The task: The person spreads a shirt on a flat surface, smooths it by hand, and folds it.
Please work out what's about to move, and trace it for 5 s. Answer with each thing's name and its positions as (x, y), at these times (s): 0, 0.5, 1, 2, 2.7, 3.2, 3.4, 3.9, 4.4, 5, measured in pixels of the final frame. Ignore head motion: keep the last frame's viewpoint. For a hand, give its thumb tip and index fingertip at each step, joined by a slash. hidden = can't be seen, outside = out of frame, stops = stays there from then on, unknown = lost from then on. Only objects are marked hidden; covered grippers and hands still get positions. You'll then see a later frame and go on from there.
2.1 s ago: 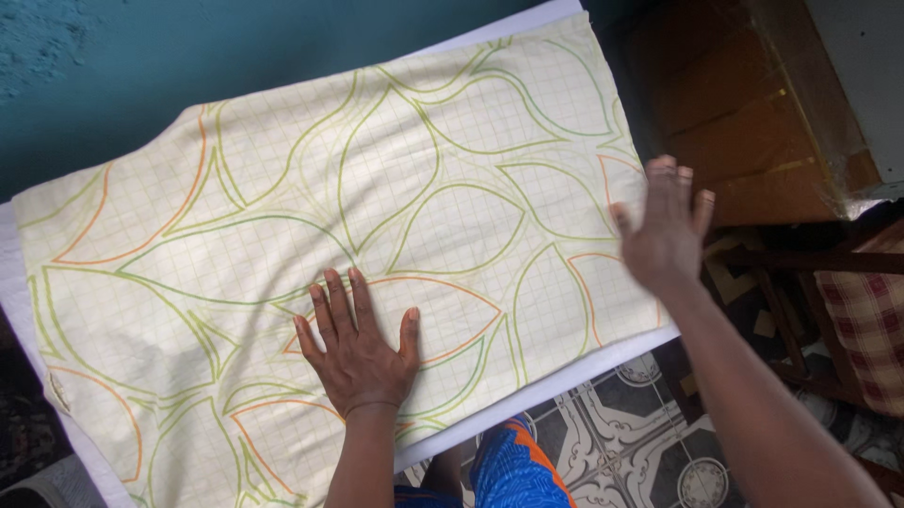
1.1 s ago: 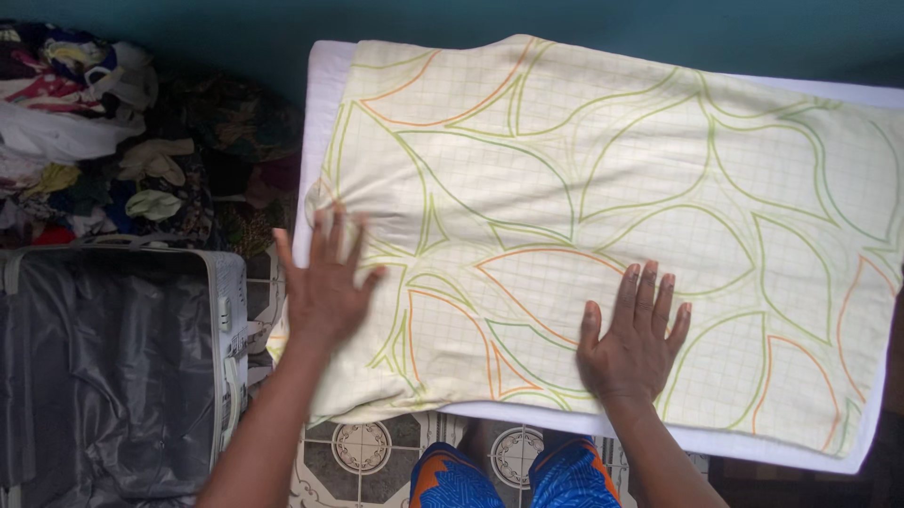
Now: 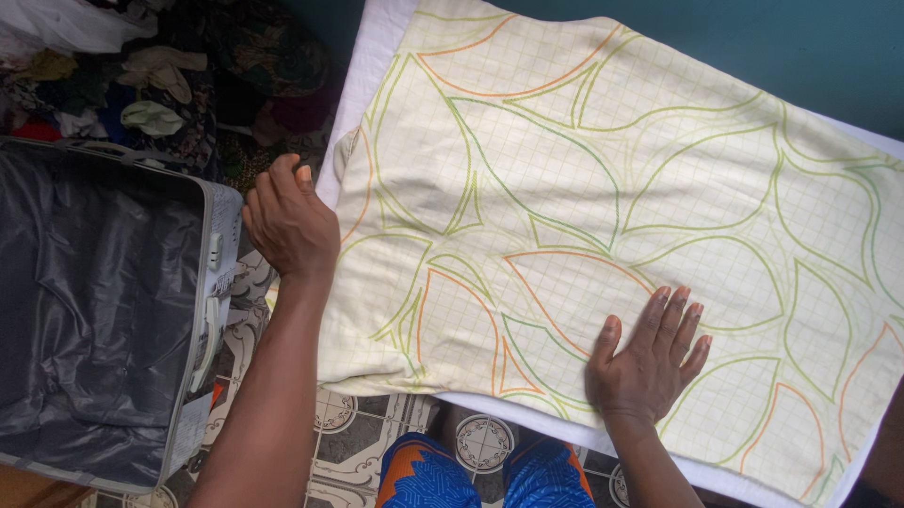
left hand: (321, 173)/(313, 167) (451, 313)/(443, 250) (448, 293)/(456, 249) (562, 307)/(559, 250) (511, 274)/(431, 244) (515, 267)/(435, 244) (511, 261)/(430, 242) (508, 262)/(429, 241) (506, 268)/(427, 245) (501, 270)/(423, 243)
right hand: (612, 321)/(669, 288) (611, 320)/(669, 288) (612, 320)/(669, 287) (611, 322)/(667, 289) (676, 274)/(727, 222) (503, 59)/outside (448, 162)/(412, 114) (427, 97)/(433, 24) (662, 113)/(694, 42) (738, 236)/(805, 175)

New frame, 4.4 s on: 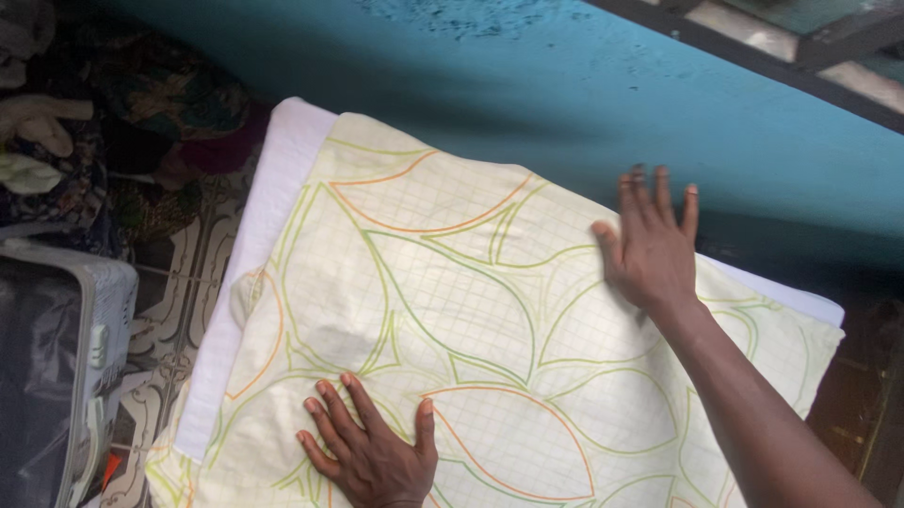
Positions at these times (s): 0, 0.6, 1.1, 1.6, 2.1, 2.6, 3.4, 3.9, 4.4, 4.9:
cream shirt with green and orange leaf pattern: (534, 374) (534, 374) (534, 374) (534, 374) (534, 374) (534, 374) (534, 395) (549, 385) (530, 367) (521, 372)
left hand: (428, 398)/(344, 376) (423, 399)/(340, 376) (424, 400)/(344, 376) (422, 396)/(340, 373) (410, 410)/(322, 387) (224, 454)/(179, 408) outside outside (232, 492)/(190, 475) (219, 487)/(204, 489)
right hand: (581, 245)/(609, 186) (647, 356)/(702, 307) (508, 422)/(549, 358) (612, 480)/(690, 444) outside outside outside outside outside outside

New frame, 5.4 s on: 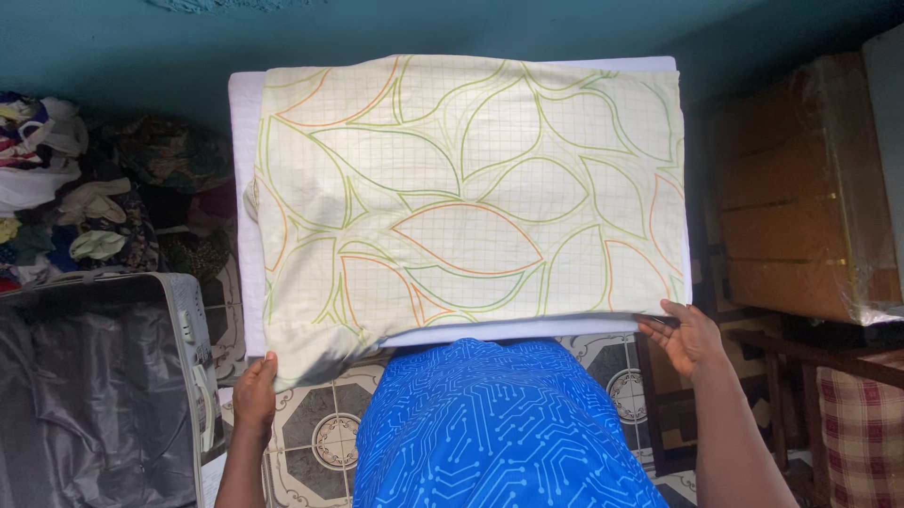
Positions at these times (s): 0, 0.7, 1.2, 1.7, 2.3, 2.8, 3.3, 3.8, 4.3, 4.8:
cream shirt with green and orange leaf pattern: (460, 190) (454, 183) (450, 179) (442, 169) (451, 160) (448, 169) (449, 172) (438, 179) stops
left hand: (272, 354)/(287, 368) (270, 239)/(244, 230) (280, 342)/(273, 349) (301, 262)/(319, 259) (250, 256)/(248, 251) (256, 247)/(253, 258) (246, 247)/(248, 251) (249, 252)/(248, 268) (250, 259)/(244, 271) (250, 271)/(238, 273)
right hand: (664, 301)/(663, 302) (647, 242)/(645, 243) (535, 302)/(534, 301) (372, 269)/(377, 267) (465, 220)/(476, 208) (591, 267)/(603, 259) (652, 243)/(669, 237) (633, 245)/(660, 235) (635, 247)/(657, 241) (649, 256)/(659, 258)

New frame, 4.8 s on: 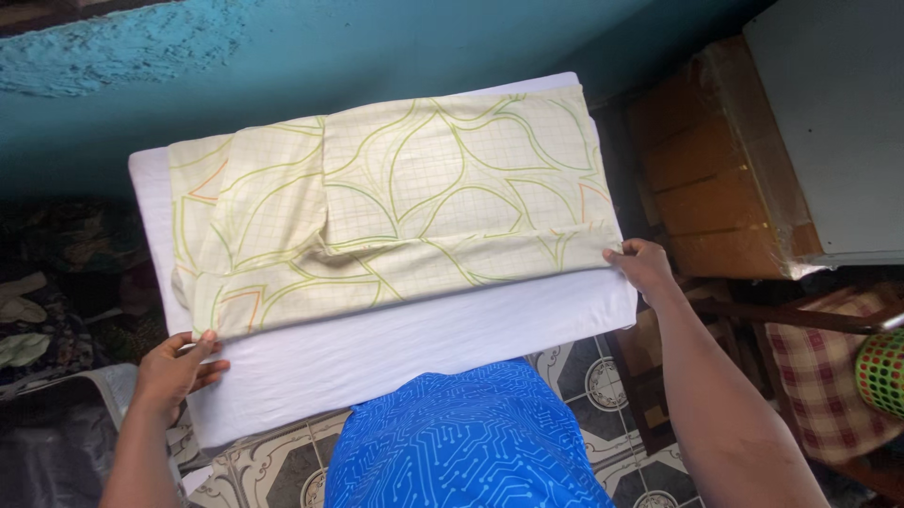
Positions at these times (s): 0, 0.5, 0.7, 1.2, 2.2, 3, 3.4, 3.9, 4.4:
cream shirt with green and orange leaf pattern: (394, 214) (401, 212) (401, 213) (400, 213) (395, 245) (398, 233) (398, 233) (391, 235) (389, 233)
left hand: (213, 339)/(201, 342) (220, 321)/(213, 332) (219, 319)/(216, 331) (219, 321)/(211, 329) (236, 358)/(203, 357) (436, 304)/(416, 292) (413, 264)/(405, 270) (360, 146)/(359, 129) (355, 137)/(344, 135)
right hand: (604, 255)/(614, 255) (604, 253)/(628, 247) (607, 252)/(630, 260) (599, 251)/(609, 256) (620, 257)/(637, 247) (520, 291)/(537, 246) (599, 210)/(611, 194) (547, 114)/(549, 102) (554, 101)/(562, 103)

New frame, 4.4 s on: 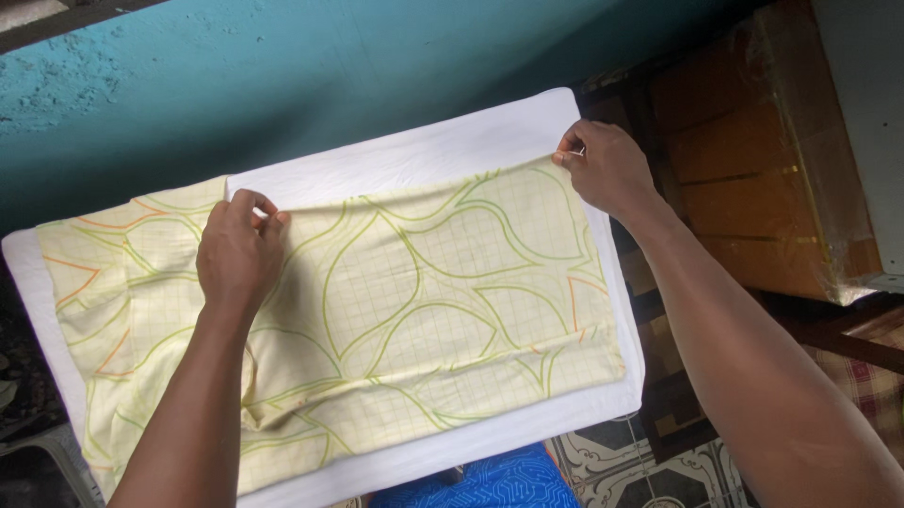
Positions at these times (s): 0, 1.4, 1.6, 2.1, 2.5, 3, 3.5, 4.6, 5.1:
cream shirt with green and orange leaf pattern: (336, 336) (353, 322) stops
left hand: (284, 217)/(268, 216) (294, 483)/(259, 437) outside/(163, 477) (304, 474)/(282, 429) (306, 482)/(288, 443) (393, 441)/(353, 387) (403, 415)/(375, 374) (411, 324)/(355, 292) (408, 317)/(352, 287)
right hand: (556, 158)/(567, 158) (443, 414)/(468, 361) (442, 414)/(470, 361) (336, 468)/(337, 414) (499, 398)/(544, 353) (483, 391)/(509, 331) (447, 396)/(455, 339) (564, 249)/(608, 196) (445, 242)/(452, 172)

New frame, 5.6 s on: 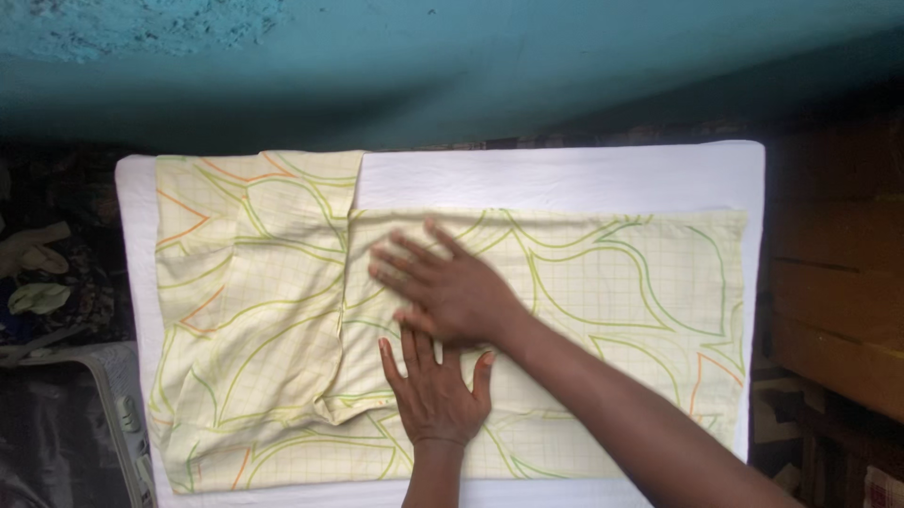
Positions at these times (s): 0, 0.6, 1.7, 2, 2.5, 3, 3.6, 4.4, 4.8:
left hand: (486, 356)/(441, 314) (475, 348)/(437, 306) (468, 359)/(426, 313) (474, 353)/(430, 308) (383, 488)/(361, 419) outside/(115, 461) outside/(353, 465) outside/(370, 462) outside/(374, 460)
right hand: (398, 309)/(376, 258) (485, 337)/(482, 267) (715, 410)/(793, 385) (493, 420)/(531, 368) (481, 421)/(522, 366) (481, 426)/(524, 371) (444, 455)/(485, 408) outside/(477, 463) outside/(424, 466)

